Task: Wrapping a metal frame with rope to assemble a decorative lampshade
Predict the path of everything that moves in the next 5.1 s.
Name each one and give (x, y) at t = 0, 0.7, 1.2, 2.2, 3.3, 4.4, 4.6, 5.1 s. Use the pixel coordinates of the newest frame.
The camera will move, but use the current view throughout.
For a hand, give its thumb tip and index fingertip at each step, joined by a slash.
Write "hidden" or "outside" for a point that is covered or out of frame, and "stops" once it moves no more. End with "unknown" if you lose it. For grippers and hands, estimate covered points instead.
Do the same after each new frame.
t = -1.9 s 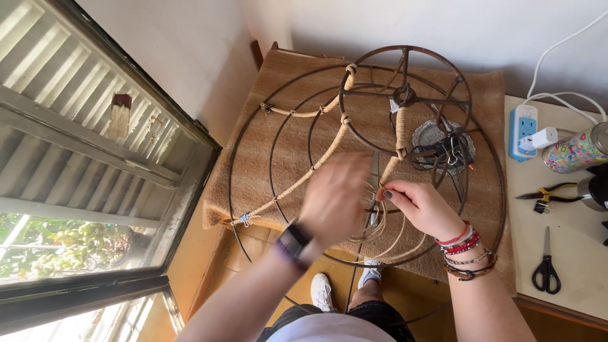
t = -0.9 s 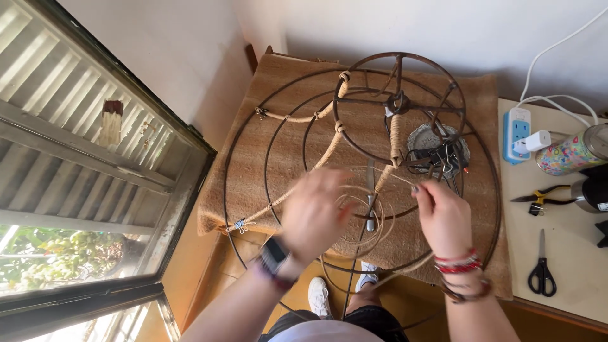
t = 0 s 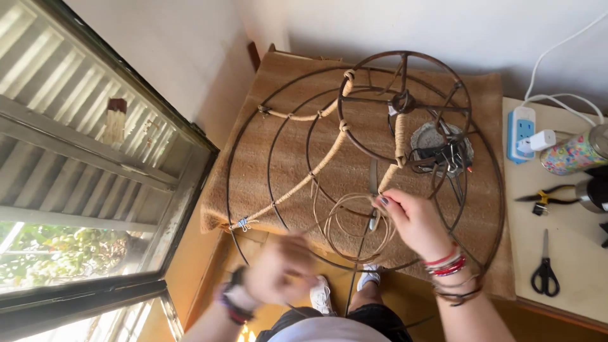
thin tan rope: (359, 224) (365, 229) (364, 215) (366, 213) (360, 213) (369, 215) (379, 225) (377, 230)
left hand: (322, 279)/(298, 285) (383, 179)/(377, 202) (365, 235)/(375, 237) (328, 197)/(324, 178) (389, 276)/(375, 271) (353, 214)/(363, 218) (376, 245)/(381, 234) (370, 207)/(381, 181)
right hand: (387, 202)/(379, 200) (387, 196)/(380, 198) (384, 198)/(378, 203) (386, 199)/(379, 201) (384, 217)/(369, 196) (387, 198)/(378, 200) stops

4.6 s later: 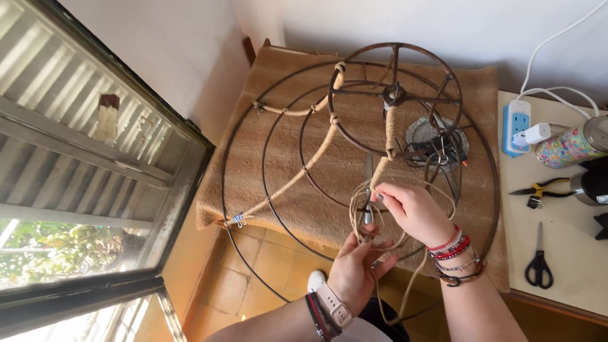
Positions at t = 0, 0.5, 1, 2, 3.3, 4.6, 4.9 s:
thin tan rope: (372, 220) (371, 225) (364, 228) (370, 197) (366, 227) (367, 217) (367, 222)
left hand: (370, 241)/(375, 229) (364, 203)/(375, 177) (376, 272)/(388, 276) (375, 201)/(371, 197) (358, 198)/(354, 196) (373, 201)/(377, 167) (365, 192)/(379, 170)
right hand: (380, 194)/(372, 195) (385, 195)/(376, 192) (385, 197)/(375, 196) (383, 194)/(375, 193) (382, 195)/(375, 194) (411, 190)/(415, 195) (380, 170)/(386, 180)

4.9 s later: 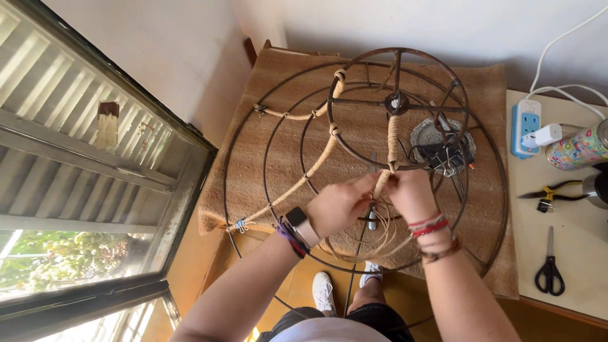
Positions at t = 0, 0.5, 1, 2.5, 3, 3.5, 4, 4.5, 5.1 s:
thin tan rope: (369, 233) (354, 234) (367, 222) (381, 235) (372, 238) (369, 232) (357, 213) (381, 232) (381, 235)
left hand: (366, 202)/(380, 180) (365, 310)/(357, 314) (329, 266)/(327, 265) (362, 222)/(358, 181) (379, 278)/(379, 280) (367, 196)/(373, 185) (319, 239)/(329, 246) (369, 210)/(372, 189) (359, 242)/(354, 183)
right hand: (383, 178)/(388, 188) (379, 213)/(367, 210) (386, 207)/(373, 206) (398, 204)/(400, 214) (407, 214)/(397, 211) (407, 217)/(397, 216) (407, 222)/(395, 216) stops

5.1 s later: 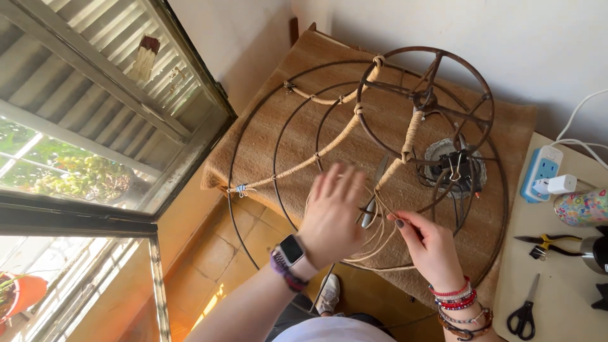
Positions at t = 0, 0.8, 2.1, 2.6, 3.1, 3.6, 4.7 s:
thin tan rope: (375, 228) (369, 219) (359, 224) (371, 190) (378, 215) (377, 235) (371, 243)
left hand: (353, 226)/(364, 170) (344, 204)/(348, 155) (316, 247)/(282, 267) (295, 195)/(304, 186) (344, 188)/(350, 188) (358, 197)/(368, 192) (357, 200)/(359, 193)

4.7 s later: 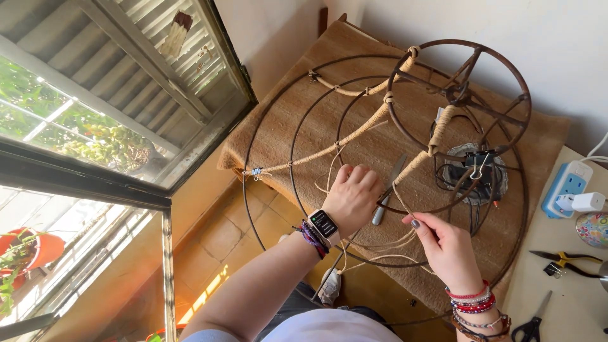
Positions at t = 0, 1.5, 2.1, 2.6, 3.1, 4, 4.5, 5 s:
thin tan rope: (385, 237) (380, 231) (376, 218) (374, 208) (375, 212) (405, 216) (379, 197) (389, 185)
left hand: (374, 194)/(377, 187) (352, 187)/(365, 173) (322, 235)/(303, 196) (287, 184)/(313, 173) (324, 169)/(331, 160) (385, 198)/(396, 163) (391, 195)/(402, 178) (383, 188)/(379, 185)
right hand: (417, 225)/(406, 222) (418, 225)/(407, 222) (419, 224)/(408, 222) (419, 227)/(406, 223) (409, 232)/(397, 226) (434, 204)/(432, 213) (426, 173)/(430, 180) (412, 184)/(420, 168)

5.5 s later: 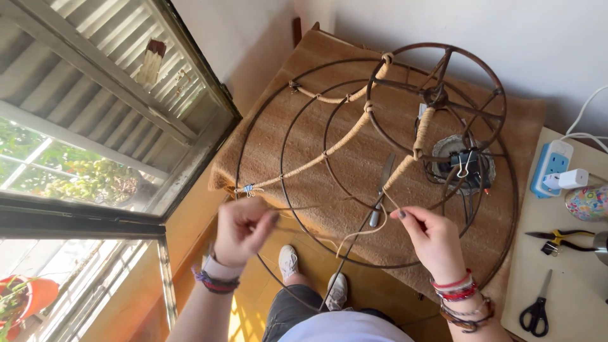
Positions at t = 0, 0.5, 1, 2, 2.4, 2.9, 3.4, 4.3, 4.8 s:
thin tan rope: (361, 226) (380, 245) (382, 230) (381, 221) (371, 215) (374, 229) (364, 211) (369, 228) (356, 212)
left hand: (278, 212)/(270, 234) (357, 212)/(360, 188) (308, 179)/(322, 167) (373, 224)/(373, 229) (235, 180)/(235, 205) (365, 195)/(373, 183) (368, 205)/(371, 197) (363, 211)/(366, 207) (371, 218)/(371, 217)
right hand: (402, 215)/(393, 215) (400, 215)/(400, 227) (399, 214)/(398, 227) (398, 213)/(387, 206) (395, 204)/(381, 200) (394, 200)/(385, 199) (394, 201)/(386, 202) (399, 209)/(393, 208) (390, 205)/(376, 194)

